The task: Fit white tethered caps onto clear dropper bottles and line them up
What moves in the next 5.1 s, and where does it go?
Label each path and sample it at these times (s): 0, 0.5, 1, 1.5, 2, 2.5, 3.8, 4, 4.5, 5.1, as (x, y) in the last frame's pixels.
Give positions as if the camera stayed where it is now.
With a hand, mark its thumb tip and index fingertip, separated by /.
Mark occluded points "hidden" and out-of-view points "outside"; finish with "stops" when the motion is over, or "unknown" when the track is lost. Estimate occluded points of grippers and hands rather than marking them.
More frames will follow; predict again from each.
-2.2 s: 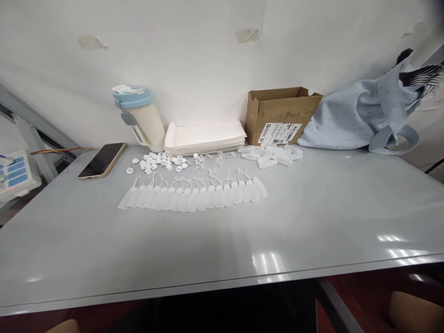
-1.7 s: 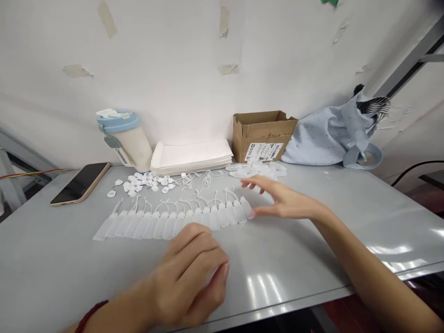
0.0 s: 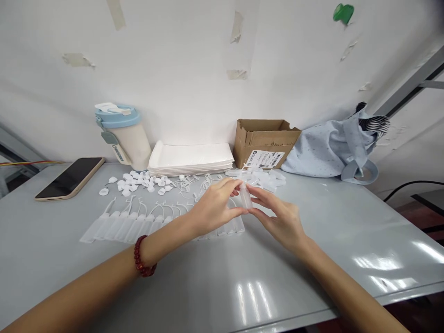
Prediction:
clear dropper bottle with white tethered cap: (245, 197) (255, 205) (254, 204) (249, 211) (247, 215) (245, 214) (241, 219) stops
left hand: (248, 209)/(248, 192) (251, 216)/(259, 191) (255, 214)/(260, 195) (248, 218)/(250, 204) (249, 223)/(245, 207) (251, 225)/(249, 205) (169, 206)/(173, 197) (170, 208)/(175, 198) (169, 206)/(173, 197) (170, 204)/(173, 196)
right hand: (250, 208)/(246, 189) (259, 193)/(245, 191) (259, 193)/(246, 192) (251, 201)/(252, 216) (248, 211)/(246, 212) (249, 211)/(249, 215) (244, 232)/(241, 213) (243, 236)/(243, 216) (246, 237)/(244, 213) (244, 235)/(238, 210)

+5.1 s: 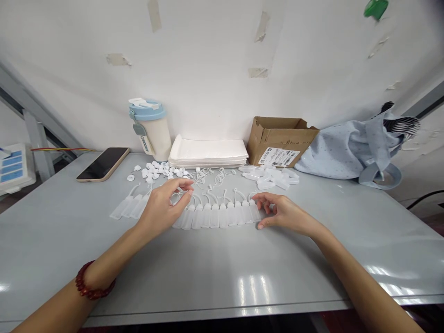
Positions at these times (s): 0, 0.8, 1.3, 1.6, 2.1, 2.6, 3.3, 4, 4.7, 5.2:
clear dropper bottle: (265, 185) (266, 184) (265, 186) (265, 183) (255, 199) (242, 213) (242, 220) (262, 199) (271, 207) (264, 211)
white tethered cap: hidden hidden (204, 161) (207, 183) (226, 199) (236, 208) (242, 216) (259, 192) (268, 197) (262, 203)
left hand: (191, 190)/(193, 184) (206, 186)/(211, 190) (206, 164)/(206, 165) (209, 182)/(207, 181) (227, 198)/(227, 197) (236, 208)/(239, 211) (242, 221)/(249, 214) (262, 208)/(266, 205) (276, 218)/(266, 201) (273, 222)/(260, 205)
right hand: (257, 225)/(251, 203) (272, 189)/(265, 183) (271, 188)/(263, 182) (268, 188)/(262, 180) (252, 204)/(250, 194) (243, 215)/(239, 208) (246, 220)/(241, 218) (258, 205)/(255, 192) (270, 198)/(269, 208) (265, 205)/(264, 211)

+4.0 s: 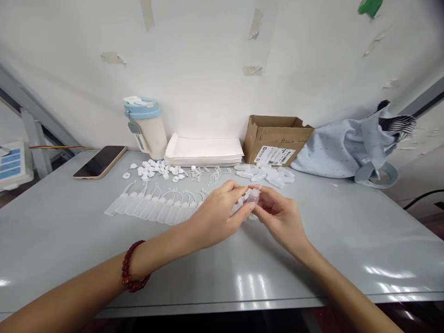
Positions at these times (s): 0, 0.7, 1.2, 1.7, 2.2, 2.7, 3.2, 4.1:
clear dropper bottle: (253, 196) (260, 204) (254, 208) stops
white tethered cap: (250, 190) (259, 195) (254, 200) stops
left hand: (252, 206)/(257, 203) (268, 216)/(259, 199) (265, 220)/(254, 203) (262, 226)/(250, 203) (257, 223)/(251, 203) stops
right hand: (249, 203)/(247, 190) (262, 196)/(262, 206) (258, 203)/(258, 209) (255, 202)/(254, 207) (257, 202)/(256, 204) (259, 201)/(261, 204) (258, 205)/(260, 205) (256, 201)/(258, 202)

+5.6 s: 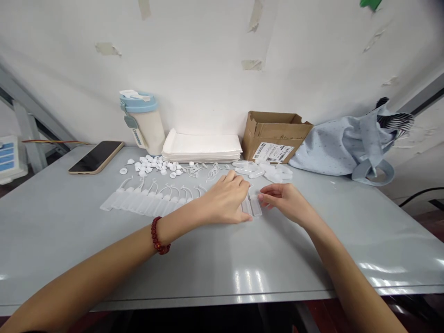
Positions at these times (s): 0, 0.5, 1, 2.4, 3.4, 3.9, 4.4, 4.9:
clear dropper bottle: hidden hidden hidden (256, 176) (226, 192) (234, 187) (223, 196) (225, 198)
white tethered cap: hidden hidden hidden hidden (202, 170) (187, 161) (218, 191) (221, 191)
left hand: (251, 217)/(247, 194) (252, 219)/(247, 196) (257, 203)/(245, 190) (194, 176)/(192, 182) (197, 174)/(203, 172) (187, 162)/(188, 160) (215, 195)/(221, 195) (217, 195)/(222, 195)
right hand: (259, 196)/(259, 196) (255, 199)/(257, 198) (254, 199)/(255, 198) (262, 178)/(251, 175) (230, 200)/(223, 189) (238, 192)/(234, 184) (227, 204)/(221, 188) (228, 202)/(221, 192)

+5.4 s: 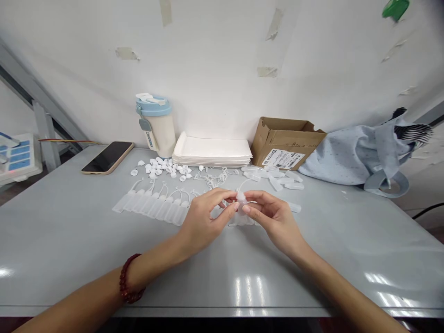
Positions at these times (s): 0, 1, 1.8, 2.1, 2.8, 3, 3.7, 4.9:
clear dropper bottle: (242, 205) (250, 211) (276, 211) (274, 212) stops
white tethered cap: (241, 196) (250, 197) (273, 201) (272, 203) stops
left hand: (236, 204)/(241, 198) (254, 226)/(257, 195) (278, 222)/(271, 204) (279, 223)/(270, 206) (277, 225)/(266, 208) (277, 226)/(267, 206) (254, 214)/(245, 192) (214, 183)/(214, 186)
right hand: (244, 207)/(242, 197) (256, 196)/(244, 202) (280, 204)/(283, 214) (278, 205)/(279, 214) (276, 208)/(277, 217) (276, 208)/(275, 217) (280, 210)/(278, 216) (283, 205)/(281, 203)

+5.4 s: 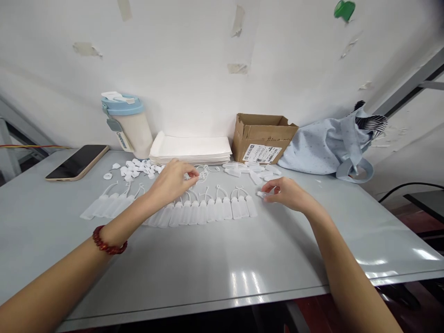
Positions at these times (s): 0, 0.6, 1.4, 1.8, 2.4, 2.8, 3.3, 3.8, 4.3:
clear dropper bottle: (264, 195) (223, 200) (221, 207) (221, 207) (225, 215) (228, 208) (253, 197) (264, 202) (260, 204)
white tethered cap: (198, 176) (216, 195) (215, 201) (218, 201) (221, 202) (228, 196) (251, 185) (261, 192) (258, 195)
left hand: (197, 177)/(198, 181) (212, 199)/(216, 198) (218, 205)/(217, 204) (219, 204)/(219, 201) (218, 203)/(222, 200) (231, 220)/(234, 192) (255, 208)/(253, 190) (269, 211)/(260, 196) (265, 213)/(254, 199)
right hand: (266, 199)/(263, 195) (224, 208)/(223, 194) (222, 212)/(217, 200) (222, 212)/(218, 202) (224, 209)/(226, 195) (225, 206)/(228, 196) (251, 189)/(251, 191) (261, 192)/(266, 200) (263, 195)/(265, 206)

